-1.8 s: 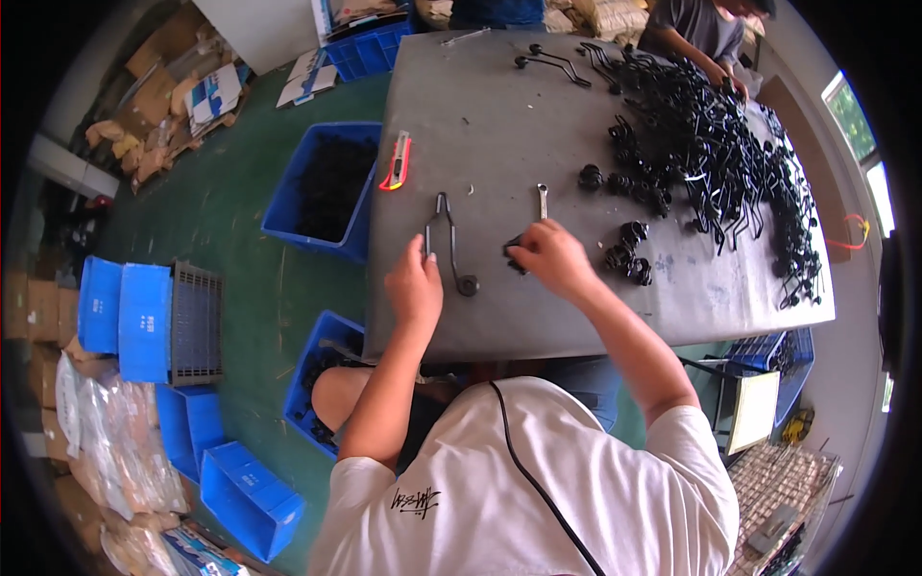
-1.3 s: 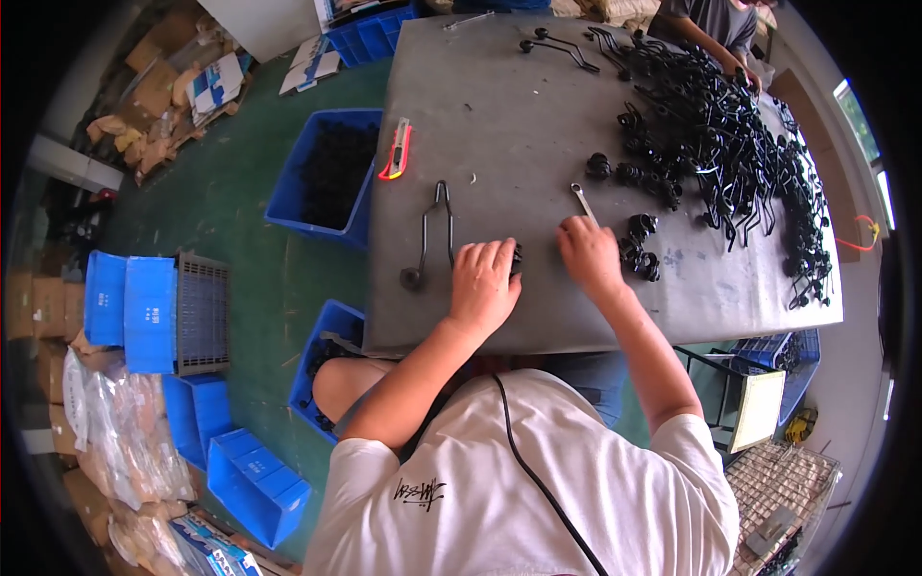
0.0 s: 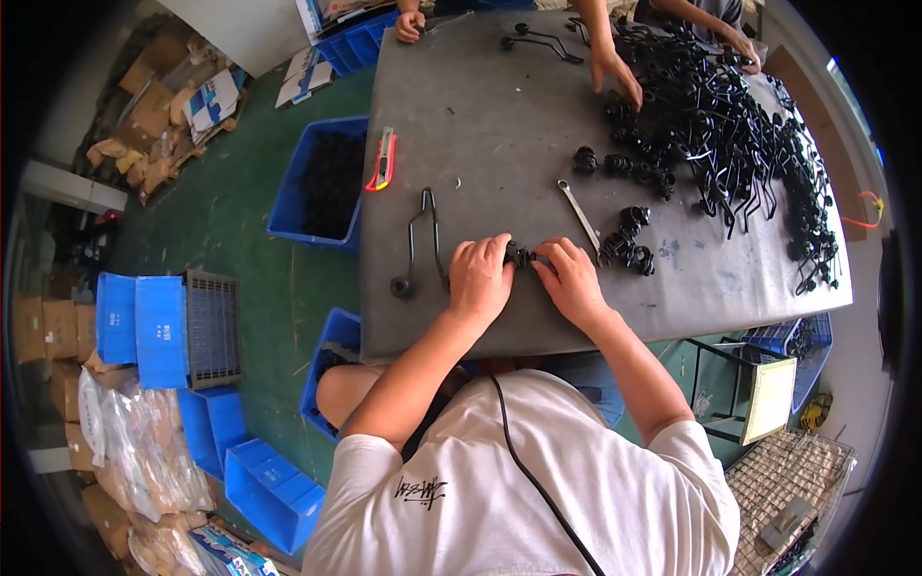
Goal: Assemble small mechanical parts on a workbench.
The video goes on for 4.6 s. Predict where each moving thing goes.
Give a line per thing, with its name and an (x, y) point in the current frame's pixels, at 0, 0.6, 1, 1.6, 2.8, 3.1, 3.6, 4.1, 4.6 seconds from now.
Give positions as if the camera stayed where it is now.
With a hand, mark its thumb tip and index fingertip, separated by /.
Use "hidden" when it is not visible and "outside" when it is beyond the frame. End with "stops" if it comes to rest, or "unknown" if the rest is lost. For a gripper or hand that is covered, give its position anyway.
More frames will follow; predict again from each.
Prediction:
black bent wire bracket: (425, 240) (425, 240) (425, 240) (444, 244) (464, 260) (465, 259) (459, 261) (463, 256) (467, 253)
black clamp with bolt: (516, 255) (519, 250) (515, 250) (509, 247) (470, 250) stops
left hand: (509, 262)/(508, 236) (512, 258)/(512, 230) (511, 264)/(510, 229) (436, 268)/(423, 248) (452, 250)/(445, 245) (454, 263)/(447, 252) (463, 271)/(454, 245) (463, 270)/(459, 235) (464, 268)/(461, 233)
right hand: (534, 268)/(539, 253) (547, 259)/(544, 230) (550, 247)/(555, 215) (528, 255)/(518, 229) (483, 253)/(469, 230) (484, 253)/(471, 230) (481, 255)/(470, 228) (547, 241)/(552, 228) (494, 247)/(490, 239)

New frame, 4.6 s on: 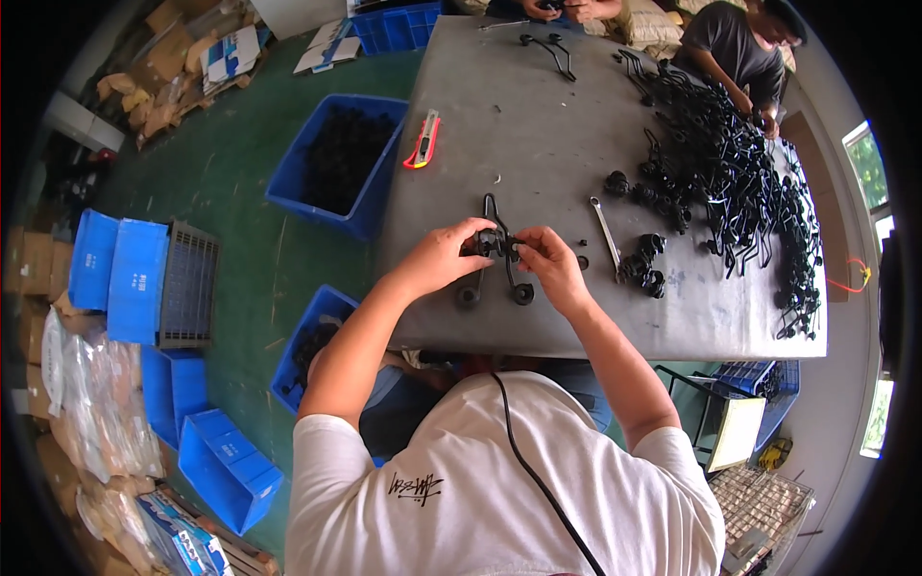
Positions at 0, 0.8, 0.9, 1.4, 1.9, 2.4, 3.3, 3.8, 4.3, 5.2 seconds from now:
round black clamp cap: (582, 262) (582, 262) (582, 262) (582, 262) (582, 262) (577, 261) (517, 254) (513, 254) stops
small black nut: (582, 242) (582, 242) (582, 242) (582, 242) (582, 242) (582, 242) (582, 242) (582, 242) (555, 251) (514, 260)
left hand: (487, 263)/(490, 228) (491, 259)/(494, 226) (489, 259)/(496, 226) (486, 261)/(493, 227) (490, 264)/(470, 241) (488, 245)/(467, 240) (489, 250)/(481, 257) stops
right hand: (518, 248)/(515, 239) (500, 250)/(513, 239) (500, 249)/(513, 238) (496, 245)/(503, 235) (512, 239)/(504, 245) (570, 262)/(586, 249) (521, 264)/(524, 241) (561, 254)/(567, 232) (551, 257)/(555, 250) (520, 267)/(522, 255)

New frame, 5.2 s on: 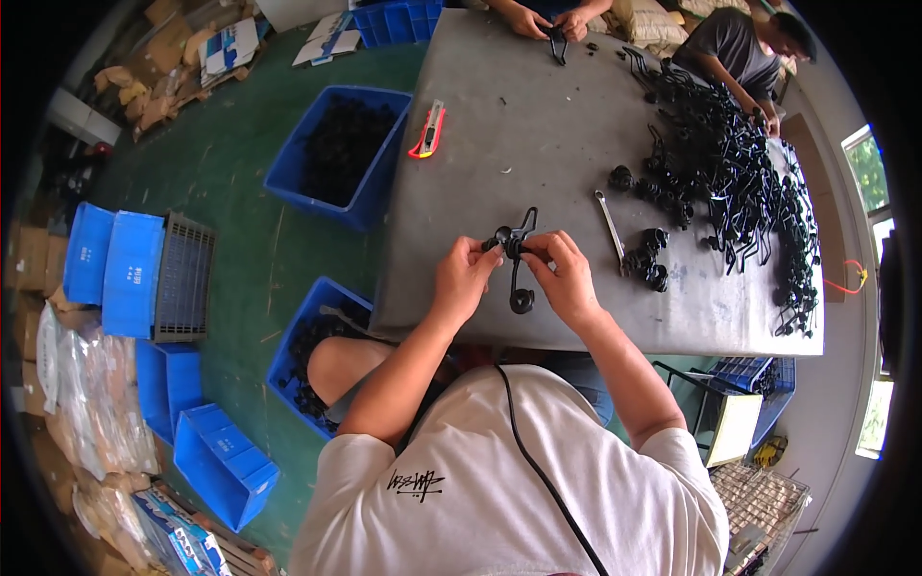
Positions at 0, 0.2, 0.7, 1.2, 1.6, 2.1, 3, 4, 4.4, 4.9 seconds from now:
left hand: (501, 247)/(489, 252) (504, 248)/(491, 253) (503, 250)/(491, 253) (503, 249)/(491, 254) (504, 252)/(493, 255) (504, 251)/(492, 254) (495, 257)/(483, 252) (315, 356)/(307, 361) (265, 319)/(258, 316) (491, 244)/(489, 206)
right hand: (528, 258)/(530, 246) (533, 257)/(535, 245) (532, 260)/(535, 249) (529, 260)/(535, 249) (528, 252)/(539, 257) (536, 253)/(540, 270) (522, 244)/(525, 268) outside (674, 243)/(681, 236) (710, 220)/(710, 205)

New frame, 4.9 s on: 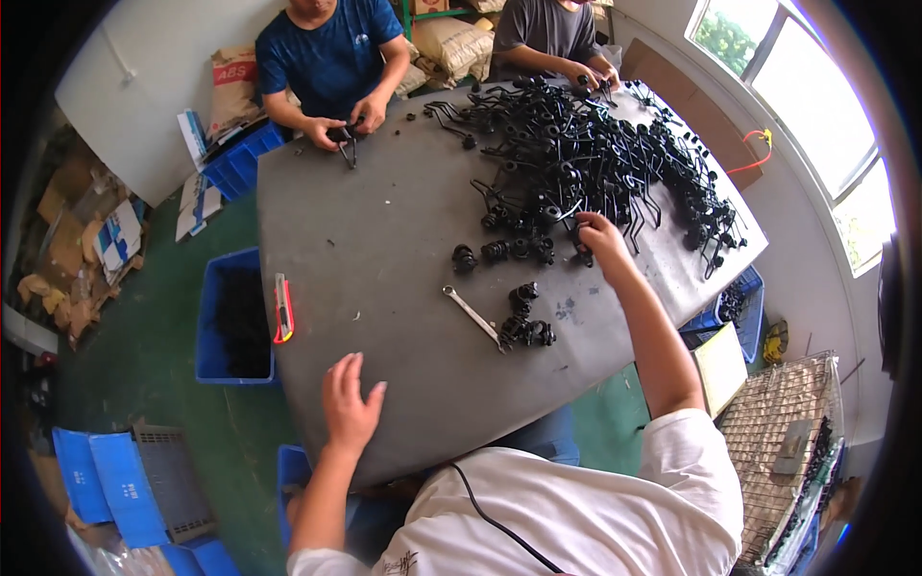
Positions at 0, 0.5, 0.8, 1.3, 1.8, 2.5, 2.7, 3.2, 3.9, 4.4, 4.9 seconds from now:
black bent wire bracket: hidden (582, 249) (610, 259) (640, 174) (649, 196) (374, 354) (353, 322) (333, 282) stops
black bent wire bracket: hidden hidden hidden hidden hidden hidden (568, 243) (566, 254) (435, 335) (400, 304) (386, 313)
left hand: (379, 385)/(359, 357) (395, 388)/(380, 361) (397, 377)/(381, 354) (397, 374)/(385, 356) (396, 371)/(385, 351) (372, 369)/(370, 365) (342, 345)/(343, 335) (426, 309)/(408, 280) (364, 329)/(357, 304) (385, 314)/(372, 288) (500, 311)/(463, 255)
right hand: (578, 231)/(573, 214) (600, 249)/(589, 245) (626, 231)/(622, 238) (634, 152)/(631, 158) (638, 157)/(639, 160) (505, 282)/(504, 257) (574, 254)/(575, 232) (593, 250)/(593, 245) (445, 315)/(436, 306) (552, 251)/(535, 225) (556, 204)/(567, 195)

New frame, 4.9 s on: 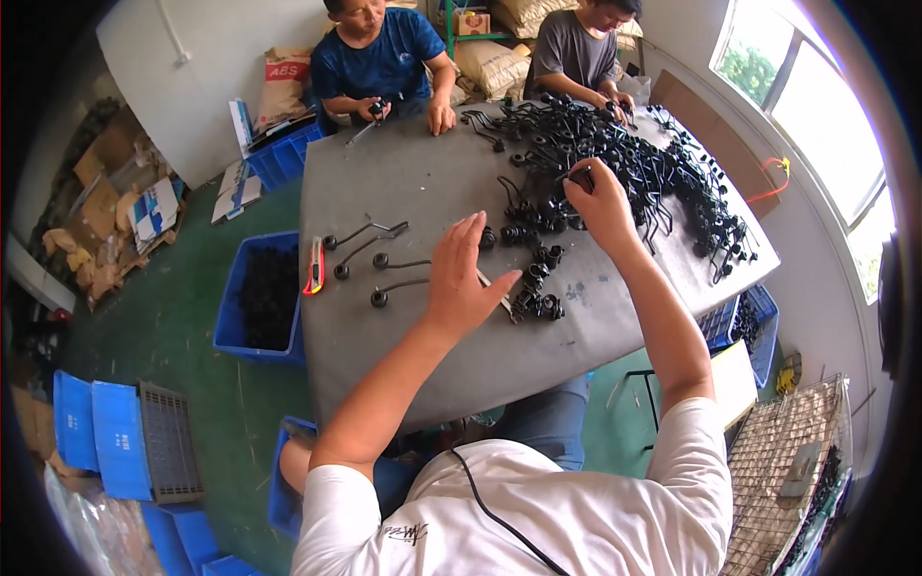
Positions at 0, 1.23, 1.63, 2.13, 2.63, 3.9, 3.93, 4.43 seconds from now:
black bent wire bracket: (581, 180) (593, 9) outside (506, 87) (477, 189) (368, 248) stops
black bent wire bracket: hidden hidden hidden (486, 224) (467, 245) (468, 274) (468, 274) (467, 242)
left hand: (512, 271)/(482, 214) (465, 333)/(447, 301) (458, 295)/(432, 258) (475, 232)/(465, 197) (525, 269)/(487, 250) (432, 306)/(429, 298) (434, 303)/(430, 295) (450, 241)/(445, 234)
right hand: (566, 183)/(576, 178) outside outside (490, 75)/(515, 87) (471, 159)/(487, 170) (427, 202)/(431, 193) (435, 199)/(437, 188) (493, 298)/(499, 267)

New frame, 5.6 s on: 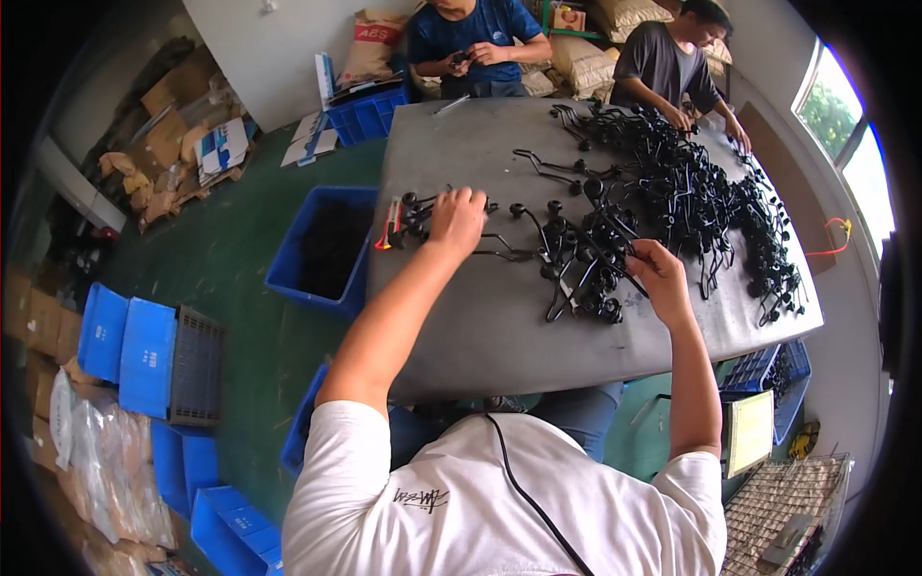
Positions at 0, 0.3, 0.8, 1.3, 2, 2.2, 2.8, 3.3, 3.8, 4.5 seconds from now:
black bent wire bracket: (447, 213) (438, 241) (438, 241) (438, 241) (438, 241) (438, 241) hidden hidden hidden hidden
black bent wire bracket: (605, 242) (622, 214) (610, 218) (550, 181) (483, 239) stops
black bent wire bracket: hidden (640, 248) (623, 253) (633, 281) (563, 256) (557, 236) (532, 253) (455, 204) (462, 212) (462, 212)
black bent wire bracket: (566, 288) (566, 288) (566, 288) (566, 288) (566, 288) (566, 288) (566, 288) (566, 288) (567, 296) (501, 252)
left hand: (485, 209)/(482, 197) (568, 253)/(569, 213) (588, 233)/(584, 229) (560, 202)/(554, 204) (568, 251)/(564, 249) (558, 238)/(554, 240) (533, 221)/(529, 224) (507, 180)/(491, 180) (454, 230)/(446, 204) (483, 265)/(472, 238)
right hand: (630, 260)/(630, 248) (651, 249)/(650, 236) (624, 250)/(621, 243) (647, 308)/(644, 289) (575, 167)/(568, 158) (585, 193)/(577, 183) (610, 183)/(606, 192) (639, 206)/(631, 201) (561, 299)/(540, 275) (604, 225)/(615, 218)

